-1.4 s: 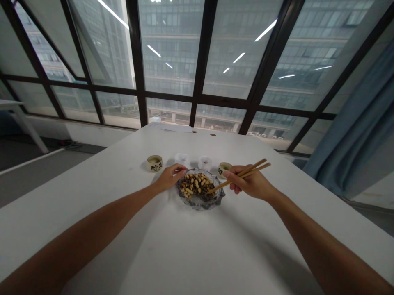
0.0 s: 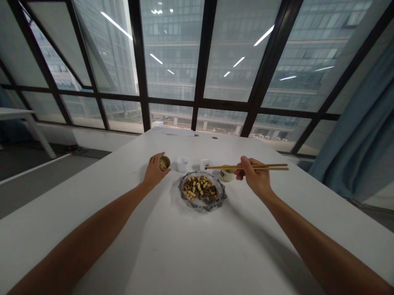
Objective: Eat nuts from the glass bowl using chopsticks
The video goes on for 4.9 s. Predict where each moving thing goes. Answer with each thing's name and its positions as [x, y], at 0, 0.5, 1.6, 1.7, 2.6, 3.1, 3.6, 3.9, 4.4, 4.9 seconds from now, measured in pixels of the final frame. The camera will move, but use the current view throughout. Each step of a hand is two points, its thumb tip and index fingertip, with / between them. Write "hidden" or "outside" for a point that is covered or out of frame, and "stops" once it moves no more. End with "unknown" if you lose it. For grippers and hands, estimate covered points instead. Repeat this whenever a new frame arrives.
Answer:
pair of wooden chopsticks: [247, 167] [245, 167] [247, 169] [245, 169] [233, 179] [240, 171] [235, 175] [238, 173] [243, 167] [245, 173]
left hand: [169, 169]/[165, 154] [168, 166]/[157, 154] [182, 170]/[190, 154] [182, 170]/[189, 154] [181, 168]/[187, 156] [183, 170]/[177, 177] stops
right hand: [241, 156]/[238, 167] [243, 155]/[242, 165] [241, 158]/[239, 169] [238, 157]/[235, 168] [220, 171]/[227, 183] [228, 162]/[226, 173] [222, 167]/[223, 180] [227, 162]/[226, 174] [239, 156]/[235, 167] [230, 164]/[232, 179]

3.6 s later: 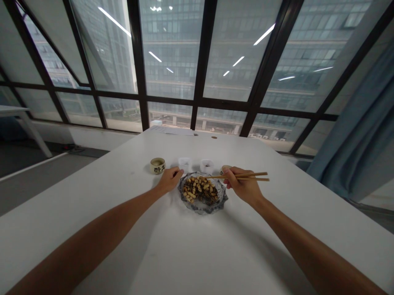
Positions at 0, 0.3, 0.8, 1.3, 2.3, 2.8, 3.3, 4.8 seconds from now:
pair of wooden chopsticks: [236, 176] [239, 174] [244, 168] [247, 174] [257, 167] [253, 168] [237, 174] [242, 168]
left hand: [183, 170]/[177, 178] [183, 170]/[177, 178] [183, 170]/[177, 178] [183, 171]/[178, 179] [207, 170]/[213, 155] [206, 168]/[208, 154] [193, 167]/[194, 164] [185, 173]/[187, 171]
right hand: [223, 168]/[224, 181] [228, 163]/[227, 175] [240, 156]/[236, 168] [232, 165]/[233, 180] [250, 156]/[242, 165] [239, 157]/[237, 175] [225, 166]/[226, 177] [238, 156]/[236, 167]

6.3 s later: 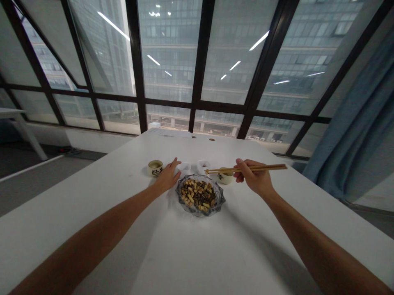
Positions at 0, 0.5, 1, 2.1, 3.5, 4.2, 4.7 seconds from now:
pair of wooden chopsticks: [247, 169] [245, 169] [196, 164] [230, 189] [243, 187] [275, 176] [265, 178]
beige ceramic cup with black characters: [155, 168] [160, 167] stops
left hand: [179, 172]/[181, 162] [162, 175]/[163, 159] [168, 178]/[164, 160] [168, 175]/[162, 161] [171, 162]/[168, 153] [226, 184]/[224, 170] [225, 185]/[228, 171]
right hand: [236, 158]/[234, 169] [236, 159]/[233, 169] [188, 158]/[189, 168] [211, 186]/[213, 194] [232, 178]/[229, 188] [278, 164]/[268, 173] [254, 169]/[253, 179]

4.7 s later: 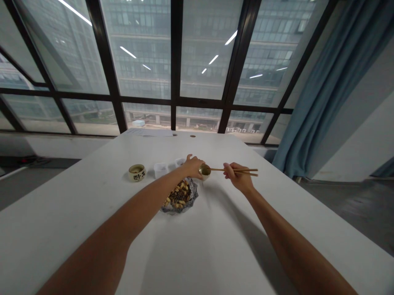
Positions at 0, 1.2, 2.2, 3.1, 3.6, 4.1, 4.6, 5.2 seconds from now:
pair of wooden chopsticks: [233, 170] [213, 174] [203, 182] [218, 184] [216, 185] [214, 187] [214, 183] [183, 165]
left hand: [203, 180]/[205, 167] [163, 177]/[165, 175] [163, 179]/[164, 177] [161, 177]/[164, 177] [157, 177]/[159, 169] [160, 175]/[160, 169] [160, 175]/[159, 169] [163, 176]/[159, 163]
right hand: [223, 164]/[224, 172] [196, 169]/[202, 180] [188, 181]/[195, 189] [216, 173]/[213, 181] [217, 176]/[212, 183] [214, 177]/[209, 184] [213, 174]/[208, 181] [175, 160]/[179, 168]

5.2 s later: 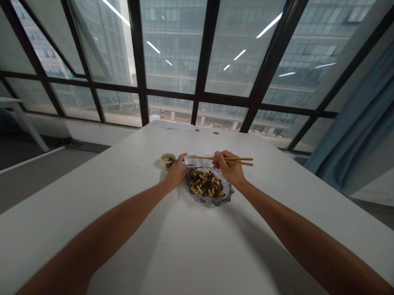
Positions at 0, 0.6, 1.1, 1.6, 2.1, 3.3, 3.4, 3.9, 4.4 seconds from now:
pair of wooden chopsticks: [222, 159] [242, 172] [244, 175] [238, 171] [256, 184] [251, 192] [254, 189] [264, 177] [252, 172]
small white plastic cup: [190, 161] [191, 162] [191, 162] [191, 161] [191, 162] [200, 161] stops
small white plastic cup: [209, 162] [209, 162] [209, 162] [209, 162] [209, 162] [209, 162] [209, 162] [212, 158] [216, 157]
left hand: [190, 168]/[187, 155] [190, 168]/[187, 156] [189, 168]/[186, 157] [189, 168]/[185, 157] [187, 169]/[184, 156] [186, 168]/[187, 155] [184, 166]/[188, 152] [212, 162]/[209, 148] [210, 164]/[219, 147]
right hand: [216, 152]/[214, 161] [223, 167]/[226, 177] [224, 168]/[226, 181] [230, 160]/[227, 171] [257, 174]/[247, 182] [244, 182]/[237, 189] [250, 177]/[241, 185] [267, 165]/[255, 174] [242, 163]/[239, 170]

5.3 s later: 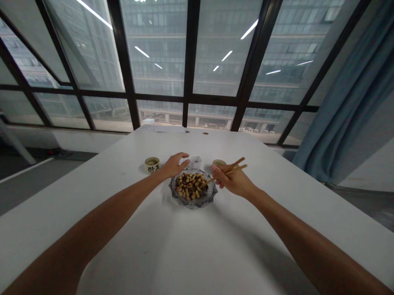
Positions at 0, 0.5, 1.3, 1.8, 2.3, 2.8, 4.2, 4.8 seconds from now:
pair of wooden chopsticks: [225, 173] [232, 171] [223, 178] [223, 177] [226, 175] [233, 177] [237, 184] [231, 185]
beige ceramic cup with black characters: [152, 165] [152, 165] [152, 165] [152, 165] [152, 165] [153, 164] [161, 166] [160, 166]
left hand: [189, 161]/[189, 157] [177, 166]/[178, 166] [172, 168]/[175, 172] [174, 168]/[176, 173] [171, 167]/[174, 171] [160, 166]/[149, 154] [164, 173]/[160, 157] [166, 172]/[156, 159]
right hand: [210, 166]/[215, 182] [219, 163]/[216, 175] [212, 171]/[213, 184] [215, 168]/[214, 179] [221, 166]/[218, 176] [238, 165]/[229, 175] [228, 174]/[222, 181] [221, 175]/[218, 188]

